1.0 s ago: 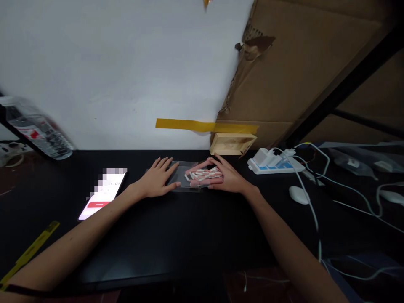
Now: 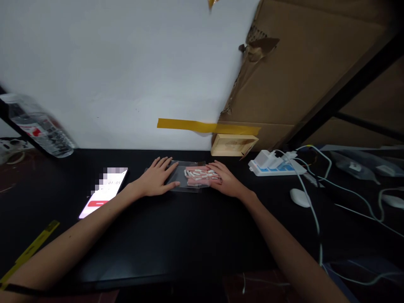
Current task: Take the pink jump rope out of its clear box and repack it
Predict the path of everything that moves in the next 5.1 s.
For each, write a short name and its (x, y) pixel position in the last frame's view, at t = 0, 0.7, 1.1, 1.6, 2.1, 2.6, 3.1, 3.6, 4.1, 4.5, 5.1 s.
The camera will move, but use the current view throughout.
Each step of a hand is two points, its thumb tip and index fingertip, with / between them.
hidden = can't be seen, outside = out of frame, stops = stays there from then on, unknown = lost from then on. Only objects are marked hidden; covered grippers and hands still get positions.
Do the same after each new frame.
pink and white beaded jump rope: (204, 176) (197, 175) (198, 175) (191, 178) (183, 177) (181, 176) stops
right hand: (208, 183)/(206, 165) (208, 184)/(207, 162) (219, 189)/(213, 164) (208, 191)/(204, 168) (196, 191)/(195, 169) (217, 168)/(211, 164) (205, 177)/(204, 167) (204, 180)/(201, 169) (203, 181)/(197, 170) (196, 192)/(196, 169) (203, 181)/(200, 167)

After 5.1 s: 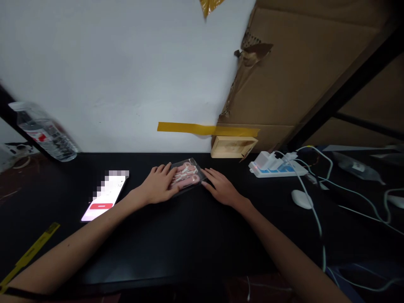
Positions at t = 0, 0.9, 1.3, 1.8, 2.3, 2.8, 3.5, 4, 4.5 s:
pink and white beaded jump rope: (181, 176) (190, 179) (190, 179) (190, 179) (190, 179) (190, 179) (190, 179) (189, 180) (181, 181)
clear plastic box: (180, 177) (192, 180) (192, 180) (192, 180) (192, 180) (192, 180) (192, 180) (189, 181) (182, 182)
left hand: (181, 186)/(179, 170) (174, 180)/(176, 169) (173, 182)/(176, 171) (174, 181)/(174, 171) (175, 182)/(175, 170) (175, 183)/(175, 171) (175, 182)/(175, 172) (180, 181)/(177, 173) (167, 168)/(172, 167)

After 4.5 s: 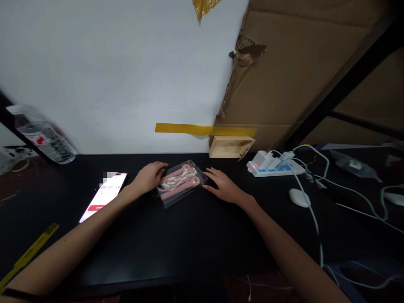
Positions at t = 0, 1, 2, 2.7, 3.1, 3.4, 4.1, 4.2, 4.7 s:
pink and white beaded jump rope: (179, 182) (177, 181) hidden (181, 182) (184, 182) (188, 181) (198, 177) (197, 177) (199, 181)
left hand: (165, 169)/(171, 167) (179, 191)/(180, 169) unknown
right hand: (204, 187)/(201, 172) (199, 197)/(198, 171) (204, 186)/(200, 167) (198, 184)/(196, 179) (199, 184)/(198, 182) (204, 181)/(203, 180) (211, 185)/(206, 164) (209, 191)/(204, 166) (206, 192)/(199, 172)

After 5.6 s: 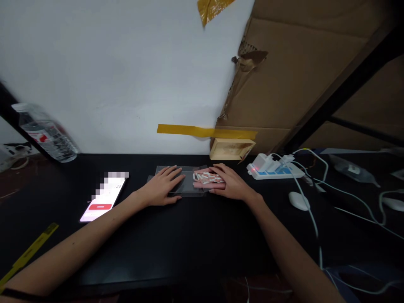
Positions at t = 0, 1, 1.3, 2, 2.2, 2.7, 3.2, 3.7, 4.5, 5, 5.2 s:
pink and white beaded jump rope: (210, 178) (217, 177) (214, 182) (191, 187) (191, 186) (188, 183) stops
clear plastic box: (179, 181) (173, 164) (174, 160) (181, 158) stops
left hand: (180, 197)/(185, 175) (165, 172)/(168, 166) (167, 172)/(166, 160) (180, 178)/(185, 168) (188, 194)/(191, 176) (184, 191)/(184, 177) (182, 192)/(184, 175) (183, 193)/(185, 174) (181, 194)/(180, 174) (181, 192)/(180, 174) (180, 191)/(179, 174)
right hand: (211, 190)/(208, 169) (216, 186)/(218, 170) (217, 193)/(213, 174) (190, 199)/(185, 178) (191, 197)/(187, 177) (199, 195)/(196, 172) (199, 192)/(200, 170) (195, 191)/(196, 169) (202, 195)/(201, 169) stops

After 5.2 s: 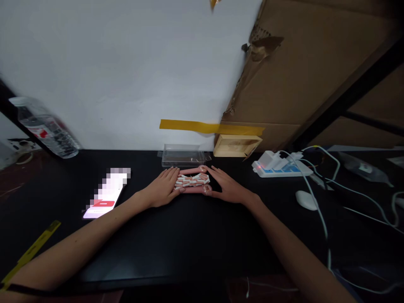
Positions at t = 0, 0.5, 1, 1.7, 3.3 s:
left hand: (183, 188)/(182, 171) (181, 186)/(183, 173) (192, 195)/(190, 174) (199, 195)/(197, 175) (186, 185)/(203, 187)

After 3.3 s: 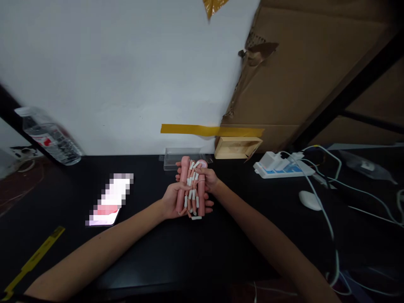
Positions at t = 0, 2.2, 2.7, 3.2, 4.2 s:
left hand: (189, 189)/(206, 190) (190, 186)/(215, 188) (190, 186)/(213, 190) stops

